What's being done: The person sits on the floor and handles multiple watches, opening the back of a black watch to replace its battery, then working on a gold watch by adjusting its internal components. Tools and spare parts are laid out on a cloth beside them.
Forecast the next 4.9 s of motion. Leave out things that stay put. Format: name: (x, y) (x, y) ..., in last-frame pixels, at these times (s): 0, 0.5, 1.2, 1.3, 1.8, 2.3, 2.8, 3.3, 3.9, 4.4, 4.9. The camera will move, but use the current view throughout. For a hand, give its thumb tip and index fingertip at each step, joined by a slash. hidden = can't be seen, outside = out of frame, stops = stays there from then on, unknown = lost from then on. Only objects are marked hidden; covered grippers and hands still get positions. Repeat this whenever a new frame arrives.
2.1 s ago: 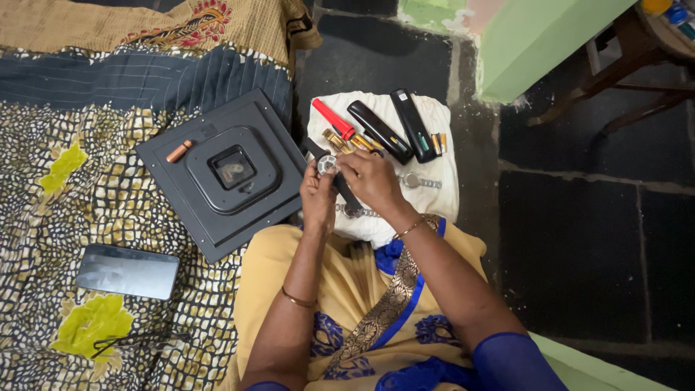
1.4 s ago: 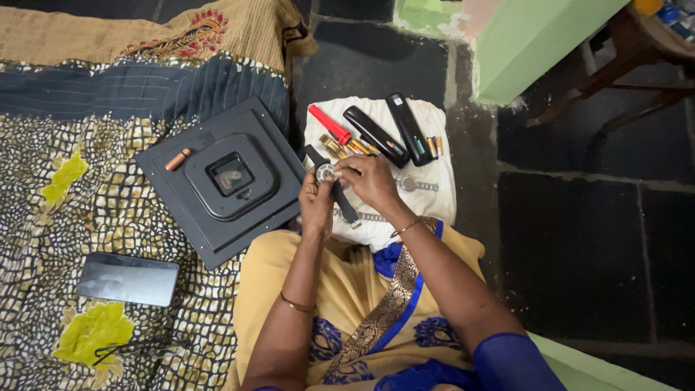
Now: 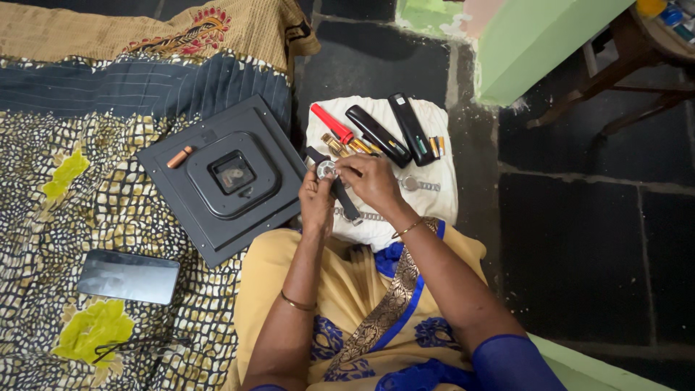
thin metal pin tool: hidden hidden hidden hidden hidden hidden hidden hidden hidden (338, 162) (348, 149)
right hand: (338, 170)/(339, 164) (341, 171)/(337, 169) (345, 168)/(338, 164) (344, 167)/(338, 164) (341, 170)/(339, 167) (341, 170)/(338, 166) (340, 171)/(338, 166) (336, 175)/(335, 172) (339, 172)/(334, 170) (347, 161)/(343, 159) (352, 158)/(351, 157)

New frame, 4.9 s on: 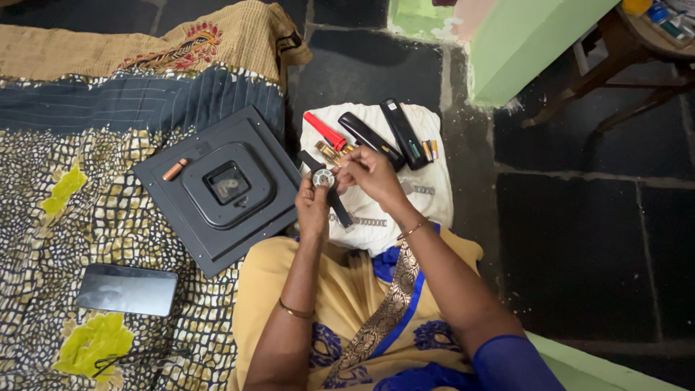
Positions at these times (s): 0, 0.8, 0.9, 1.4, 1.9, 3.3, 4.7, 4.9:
thin metal pin tool: (341, 156) (335, 171) (335, 171) (335, 173) (335, 173) hidden hidden hidden
right hand: (346, 165)/(345, 164) (339, 177)/(337, 170) (338, 177)/(336, 172) stops

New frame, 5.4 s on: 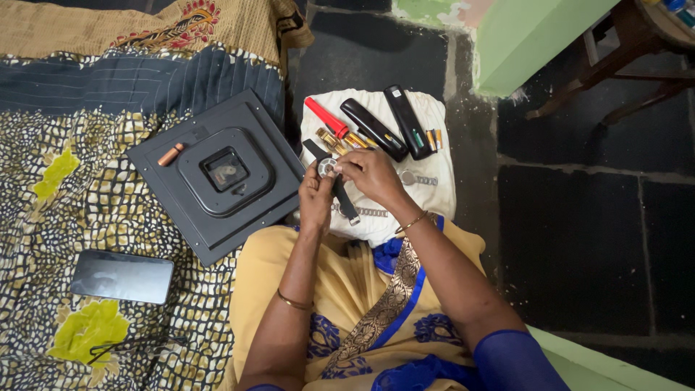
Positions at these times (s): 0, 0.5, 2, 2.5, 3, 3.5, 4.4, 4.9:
left hand: (332, 173)/(330, 157) (330, 171)/(330, 158) (329, 172)/(330, 158) (330, 171)/(330, 158) (331, 171)/(330, 157) (334, 170)/(332, 157) (317, 167)/(329, 156) (317, 170)/(322, 156)

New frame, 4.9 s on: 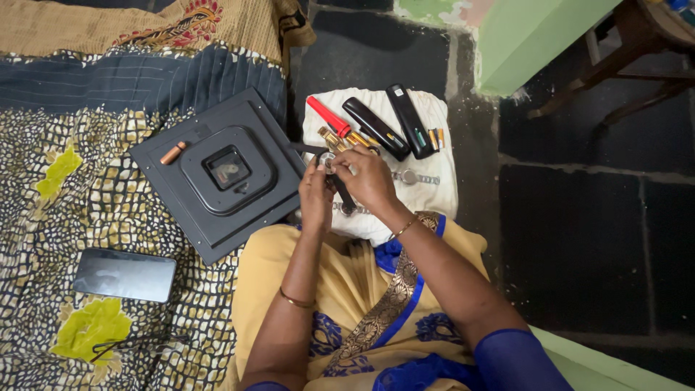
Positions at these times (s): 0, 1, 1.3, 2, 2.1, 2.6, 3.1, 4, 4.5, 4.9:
black strap wristwatch: (328, 162) (312, 166) (316, 167) (332, 168) (335, 169) (343, 171) stops
left hand: (319, 170)/(324, 155) (303, 168)/(304, 155) (307, 169)/(306, 156) (324, 171)/(323, 161) (329, 170)/(331, 162) (332, 171)/(331, 168) (327, 172)/(317, 162) stops
right hand: (335, 167)/(335, 161) (339, 171)/(343, 170) (344, 165)/(345, 165) (356, 183)/(361, 181) (359, 183)/(365, 181) (364, 184)/(368, 182) (400, 146)/(402, 146) (365, 183)/(360, 183) (359, 190)/(360, 184) (377, 152)/(376, 150)

